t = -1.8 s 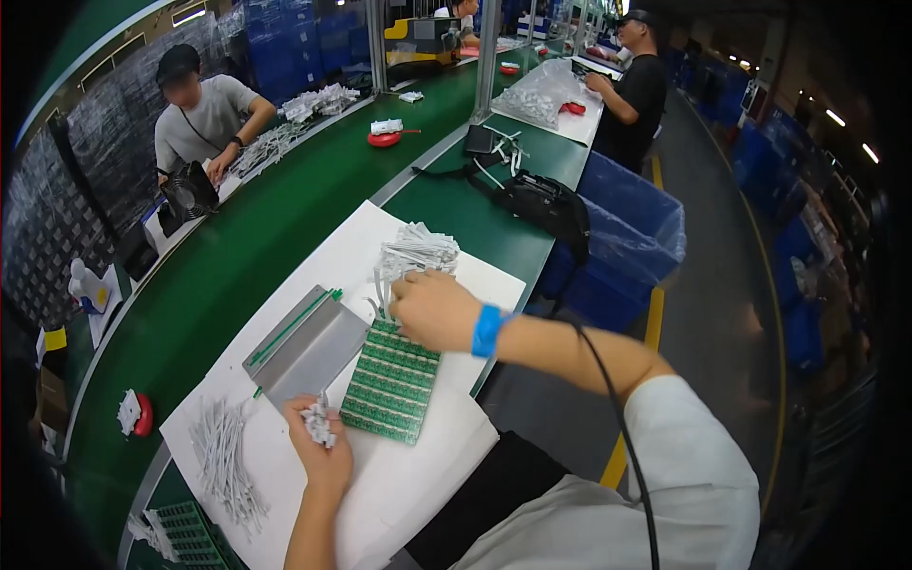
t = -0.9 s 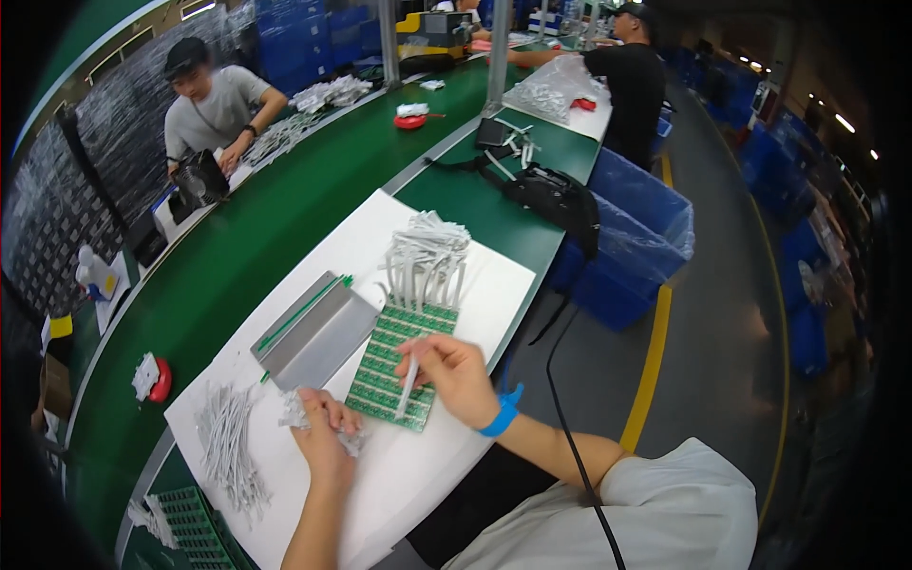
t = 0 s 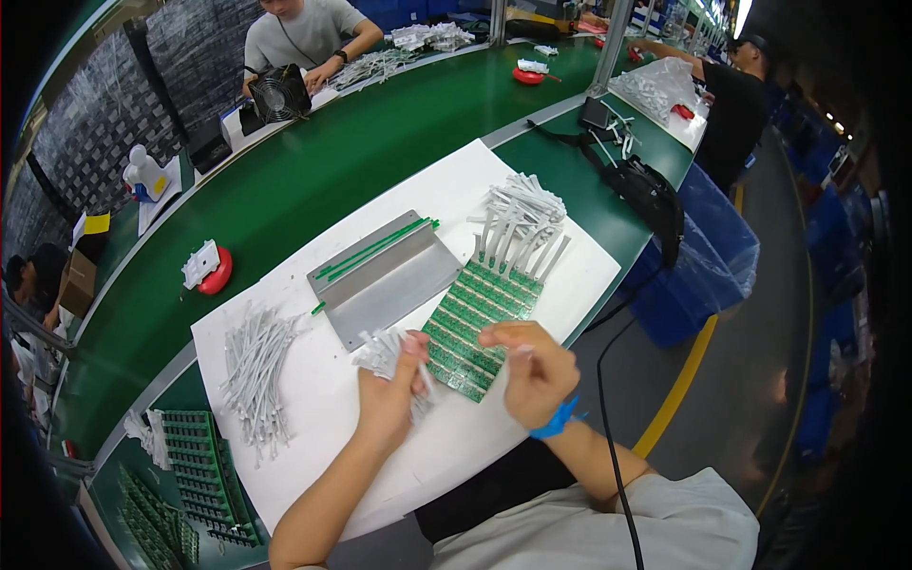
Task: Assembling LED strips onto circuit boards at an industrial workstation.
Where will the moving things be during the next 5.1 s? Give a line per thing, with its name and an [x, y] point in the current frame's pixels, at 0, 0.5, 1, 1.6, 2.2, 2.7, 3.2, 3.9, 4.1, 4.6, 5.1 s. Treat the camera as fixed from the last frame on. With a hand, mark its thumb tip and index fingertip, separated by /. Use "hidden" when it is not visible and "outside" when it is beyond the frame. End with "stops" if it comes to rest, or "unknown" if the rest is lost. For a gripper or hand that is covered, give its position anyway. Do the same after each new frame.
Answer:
bundle of white ribbon cables: [390, 362] [397, 372] [397, 365] [399, 365] [394, 361] [387, 362] [407, 376] [415, 391] [422, 397] [443, 408] [445, 405]
white ribbon cable: [506, 349] [537, 278] [529, 270] [528, 269] [527, 266] [531, 268] [540, 261] hidden hidden hidden hidden
white ribbon cable: hidden hidden hidden hidden hidden hidden [457, 368] [545, 286] [542, 284] [532, 273] [530, 272]
left hand: [410, 339]/[421, 341] [407, 357]/[402, 346] [413, 352]/[401, 340] [411, 345]/[402, 339] [408, 345]/[400, 337] [402, 345]/[394, 336] [449, 372]/[445, 369] [442, 373]/[422, 381] [449, 382]/[428, 386] [458, 398]/[441, 393] [457, 398]/[442, 393]
right hand: [504, 340]/[492, 329] [533, 279]/[534, 279] [532, 278]/[528, 275] [534, 280]/[530, 275] [525, 280]/[525, 274] [526, 279]/[526, 274] [462, 383]/[458, 362] [537, 286]/[535, 283] [542, 287]/[542, 283] [542, 284]/[541, 274] [537, 286]/[534, 272]

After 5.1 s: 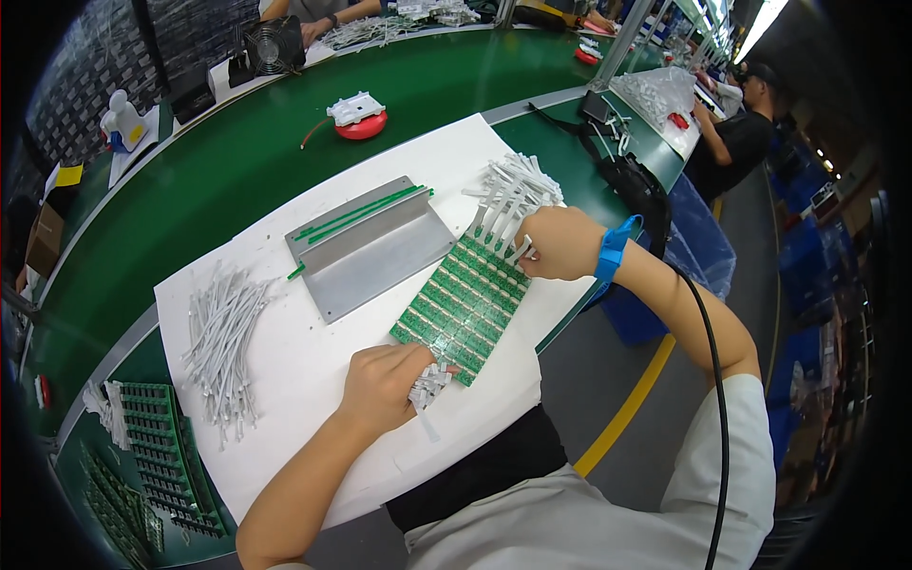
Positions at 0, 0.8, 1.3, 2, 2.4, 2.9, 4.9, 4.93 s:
bundle of white ribbon cables: [429, 385] [423, 384] [423, 383] [421, 381] [477, 318] [498, 308] [387, 314] [378, 311]
left hand: [442, 377]/[427, 371] [441, 375]/[423, 372] [442, 374]/[423, 368] [438, 364]/[415, 364] [463, 312]/[476, 297] [482, 300]/[492, 287] [432, 293]/[424, 292] [417, 291]/[409, 290]
right hand: [529, 265]/[525, 250] [526, 266]/[523, 251] [524, 265]/[527, 257] [552, 274]/[571, 256] [508, 320]/[519, 299] [519, 315]/[527, 290] [519, 290]/[512, 281] [527, 282]/[520, 275]

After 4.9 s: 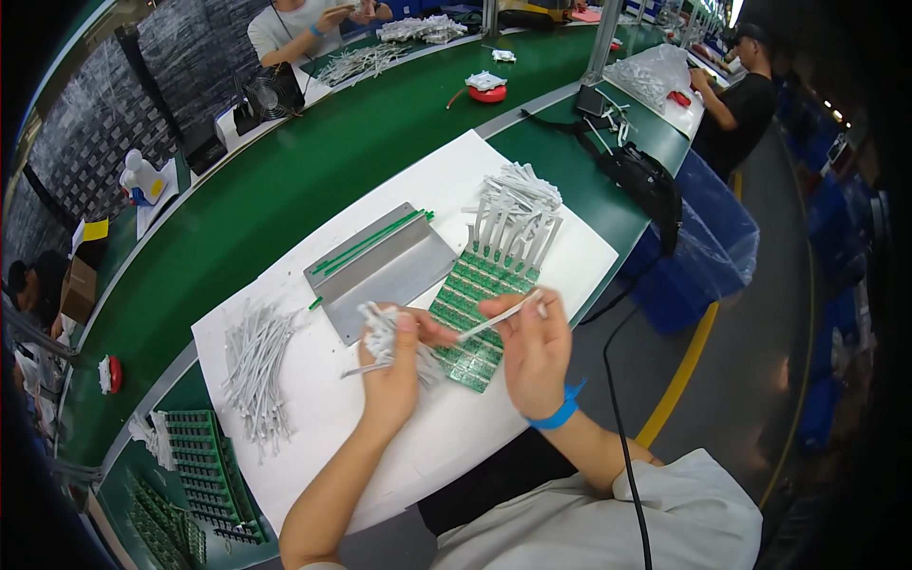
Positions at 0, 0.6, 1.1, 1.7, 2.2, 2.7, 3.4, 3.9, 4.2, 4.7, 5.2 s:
bundle of white ribbon cables: [389, 339] [454, 409] [451, 406] [448, 403] [447, 403] [446, 404] [446, 403] [444, 403] [396, 369] [394, 361] [432, 385]
white ribbon cable: [497, 318] [540, 270] [546, 275] [548, 273] [545, 268] [548, 268] [544, 265] [547, 262] [542, 260] [555, 257] [555, 257]
white ribbon cable: hidden hidden hidden hidden hidden hidden hidden hidden hidden [420, 369] [477, 258]
left hand: [421, 319]/[417, 317] [445, 395]/[458, 381] [442, 393]/[455, 373] [445, 395]/[453, 375] [445, 396]/[453, 375] [446, 395]/[452, 375] [446, 396]/[453, 376] [449, 397]/[451, 376] [423, 358]/[411, 357] [407, 341]/[419, 353] [448, 383]/[431, 368]
right hand: [524, 300]/[517, 294] [547, 272]/[550, 269] [549, 279]/[549, 273] [548, 280]/[549, 273] [545, 278]/[557, 266] [545, 279]/[556, 263] [546, 279]/[557, 265] [543, 276]/[542, 274] [548, 277]/[548, 258] [422, 369]/[424, 349] [472, 260]/[473, 256]

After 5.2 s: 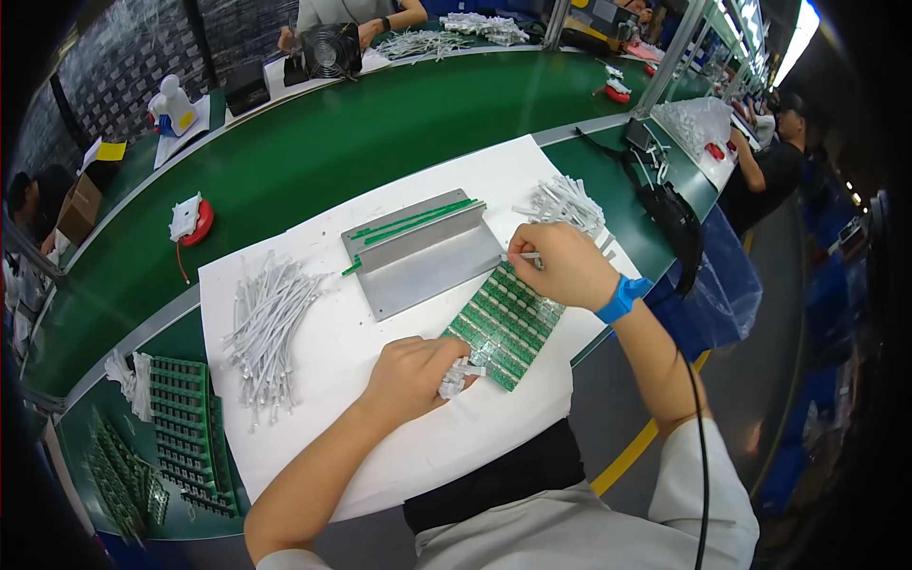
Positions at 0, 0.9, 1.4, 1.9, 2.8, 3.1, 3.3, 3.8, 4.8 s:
bundle of white ribbon cables: [457, 376] [475, 387] [477, 390] [473, 388] [471, 390] [471, 387] [468, 386] [480, 301] [507, 297]
left hand: [473, 377]/[461, 358] [459, 391]/[471, 369] [458, 396]/[467, 370] [459, 379]/[483, 354] [460, 375]/[481, 355] [457, 375]/[482, 352] [458, 378]/[480, 354] [478, 306]/[483, 288] [487, 293]/[502, 279]
right hand: [518, 258]/[519, 254] [528, 250]/[529, 246] [526, 257]/[527, 250] [527, 254]/[532, 248] [525, 257]/[526, 252] [524, 257]/[527, 253] [523, 255]/[522, 240] [526, 310]/[539, 290] [515, 316]/[527, 282]

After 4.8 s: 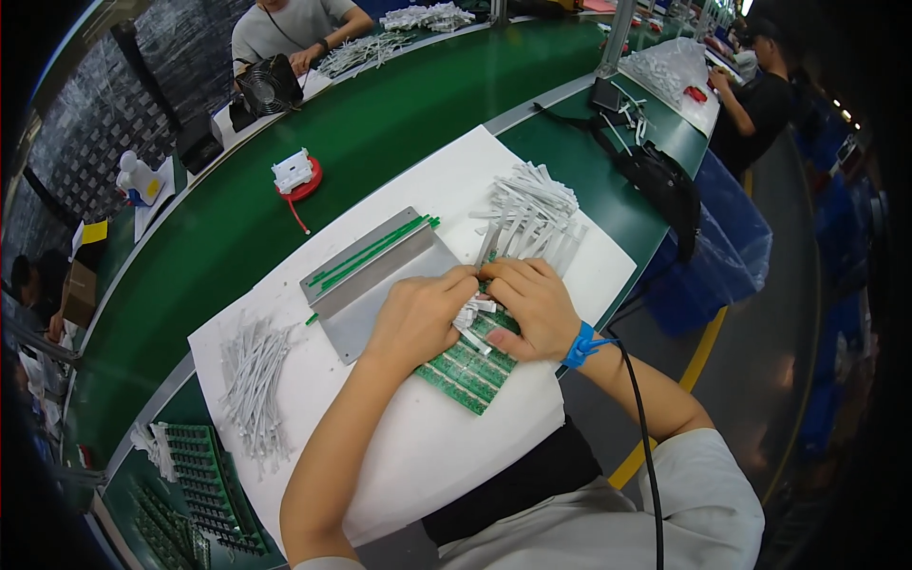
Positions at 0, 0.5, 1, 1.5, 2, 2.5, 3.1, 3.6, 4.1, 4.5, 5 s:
bundle of white ribbon cables: [473, 313] [411, 369] [386, 364] [383, 365] [393, 370] [431, 392] [439, 389] stops
white ribbon cable: hidden hidden [431, 376] [463, 346] [467, 356] [505, 270] [499, 258] stops
left hand: [453, 312]/[463, 297] [380, 332]/[436, 365] [401, 335]/[418, 352] [418, 348]/[435, 352] [437, 367]/[427, 335] [460, 400]/[433, 351] [458, 401]/[435, 356] [463, 402]/[436, 356] [460, 401]/[424, 367] [455, 397]/[424, 371] [462, 400]/[425, 376]
right hand: [483, 334]/[492, 294] [446, 377]/[448, 345] [442, 366]/[440, 364] [495, 326]/[492, 327] [469, 358]/[463, 349] [506, 280]/[504, 275] [500, 272]/[501, 262] [502, 269]/[505, 258] [501, 272]/[503, 262] stops

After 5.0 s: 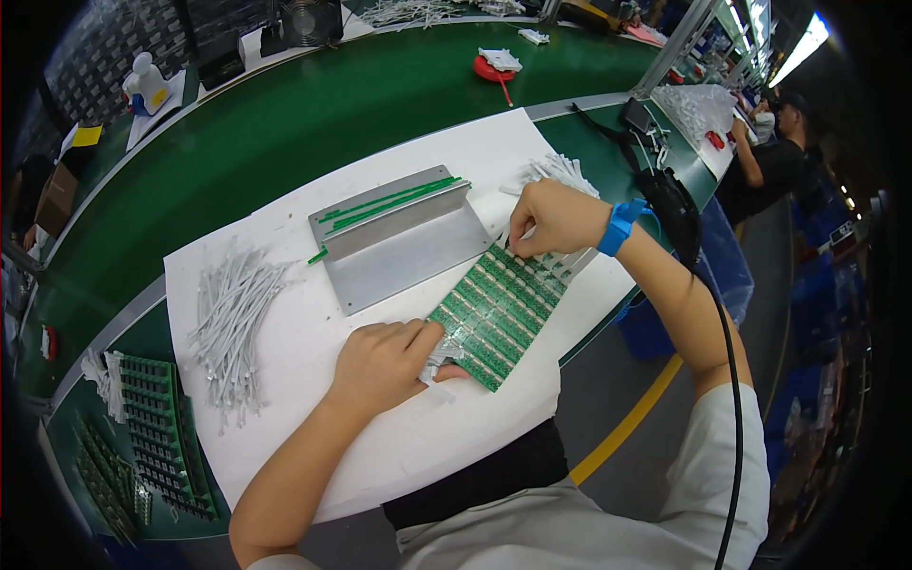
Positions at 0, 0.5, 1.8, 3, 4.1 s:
bundle of white ribbon cables: [442, 358] [387, 321] [409, 340] [366, 335] [361, 344]
white ribbon cable: hidden hidden [469, 348] [535, 250] [533, 240]
left hand: [463, 375]/[430, 343] [420, 315]/[419, 323] [457, 341]/[449, 334] [398, 329]/[382, 333] [388, 323]/[376, 336]
right hand: [522, 250]/[521, 245] [502, 264]/[511, 245] [480, 351]/[482, 339] [533, 259]/[534, 253] [531, 258]/[528, 258]

